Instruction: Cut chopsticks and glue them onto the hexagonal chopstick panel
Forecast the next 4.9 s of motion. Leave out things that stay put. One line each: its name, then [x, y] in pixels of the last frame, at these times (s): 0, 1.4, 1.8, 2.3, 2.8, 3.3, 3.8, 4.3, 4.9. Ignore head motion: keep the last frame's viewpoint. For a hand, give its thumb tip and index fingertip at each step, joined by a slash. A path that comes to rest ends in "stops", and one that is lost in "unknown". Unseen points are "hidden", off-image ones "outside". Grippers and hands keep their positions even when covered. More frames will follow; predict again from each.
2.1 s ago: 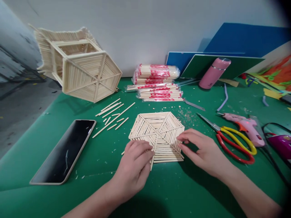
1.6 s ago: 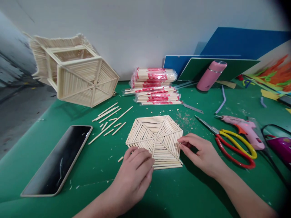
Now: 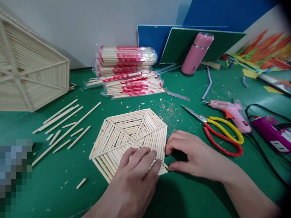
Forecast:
cut wooden chopstick piece: [148, 184] [148, 184] [148, 184] [148, 184] [148, 184] [148, 184] [151, 181] [152, 177] [151, 179]
left hand: [155, 176]/[164, 165] [154, 175]/[164, 165] [99, 156]/[104, 154] [52, 142]/[49, 150] [61, 142]/[65, 149] [133, 199]/[136, 189] [135, 192]/[143, 182] [136, 186]/[141, 189] [135, 189]/[138, 192]
right hand: [169, 168]/[170, 159] [171, 169]/[169, 160] [174, 148]/[173, 150] [175, 146]/[172, 144] [174, 145]/[172, 144] [174, 146]/[172, 142] [196, 124]/[194, 117] [192, 127]/[190, 121] [190, 129]/[188, 123]

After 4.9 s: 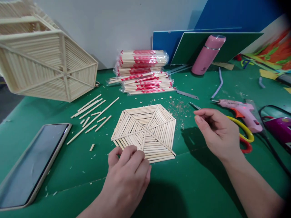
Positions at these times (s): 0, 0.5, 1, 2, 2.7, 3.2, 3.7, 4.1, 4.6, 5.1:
right hand: [197, 120]/[195, 115] [185, 130]/[183, 128] [176, 161]/[176, 156] stops

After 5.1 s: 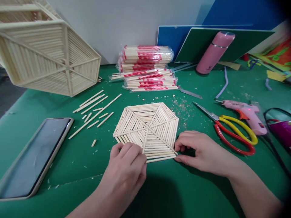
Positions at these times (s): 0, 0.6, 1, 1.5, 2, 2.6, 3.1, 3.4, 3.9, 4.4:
cut wooden chopstick piece: [160, 159] [160, 159] [160, 159] [161, 159] [159, 159] [160, 160] [159, 167] [159, 173] [156, 180] [156, 179]
pink hot glue gun: [246, 112] [246, 112] [246, 112] [246, 112] [246, 112] [246, 112] [246, 111] [234, 125] [198, 170] [187, 168]
left hand: [143, 159]/[145, 166] [143, 159]/[145, 167] [143, 163]/[144, 168] [143, 162]/[144, 167] [140, 161]/[144, 166] [141, 160]/[144, 166] [142, 170]/[144, 176] [140, 177]/[144, 182] [138, 182]/[138, 192] [138, 182]/[139, 190]
right hand: [178, 157]/[180, 155] [178, 157]/[179, 155] [178, 159]/[179, 156] [178, 156]/[178, 155] [181, 151]/[180, 151] [254, 127]/[255, 122] [248, 120]/[255, 121] unknown

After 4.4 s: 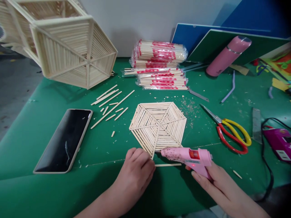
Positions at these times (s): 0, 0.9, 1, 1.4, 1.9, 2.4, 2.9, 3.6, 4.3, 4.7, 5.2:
pink hot glue gun: [193, 159] [192, 158] [192, 159] [192, 159] [194, 157] [197, 158] [204, 159] [197, 158] [210, 159] [216, 159] [216, 160]
right hand: [196, 175]/[187, 157] [195, 175]/[186, 158] [196, 176]/[186, 159] [196, 176]/[187, 162] [197, 175]/[189, 157] [200, 176]/[193, 163] [207, 177]/[202, 171] [201, 175]/[193, 160] [211, 178]/[207, 170] [217, 177]/[210, 167] [217, 177]/[211, 170]

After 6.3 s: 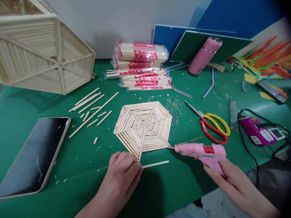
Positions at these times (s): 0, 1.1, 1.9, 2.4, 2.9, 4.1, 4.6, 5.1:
cut wooden chopstick piece: [154, 164] [154, 164] [154, 164] [154, 164] [154, 164] [161, 173] [158, 175] [154, 152]
pink hot glue gun: [206, 154] [208, 152] [207, 153] [210, 151] [208, 152] [220, 115] stops
left hand: [138, 167]/[141, 173] [139, 168]/[140, 173] [139, 166]/[141, 173] [139, 167]/[141, 173] [139, 167]/[141, 172] [145, 174]/[145, 184] [146, 176]/[146, 186] [132, 156]/[140, 150]
right hand: [208, 170]/[204, 167] [210, 170]/[208, 168] [209, 170]/[208, 168] [210, 168]/[207, 163] [210, 168]/[209, 168] [216, 138]/[214, 130] [158, 174]/[156, 175] [157, 153]/[155, 156]

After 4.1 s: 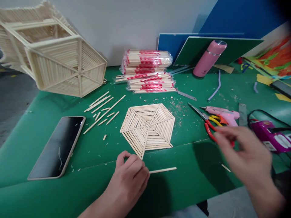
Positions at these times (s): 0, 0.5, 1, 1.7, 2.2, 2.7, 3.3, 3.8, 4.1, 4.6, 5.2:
cut wooden chopstick piece: [162, 171] [159, 172] [156, 151] [155, 151] [156, 150] stops
left hand: [147, 170]/[146, 180] [147, 172]/[148, 181] [136, 153]/[143, 148] [138, 153]/[144, 150] [143, 154]/[147, 155] [148, 152]/[150, 154] [145, 153]/[148, 153] [145, 153]/[149, 152] [145, 153]/[150, 151] [144, 153]/[149, 152] [142, 156]/[145, 156]
right hand: [218, 139]/[216, 131] [159, 172]/[158, 173] [158, 151]/[157, 155] [158, 152]/[156, 156] [157, 152]/[158, 156] [177, 150]/[177, 146] [175, 148]/[174, 149] [175, 148]/[174, 150] stops

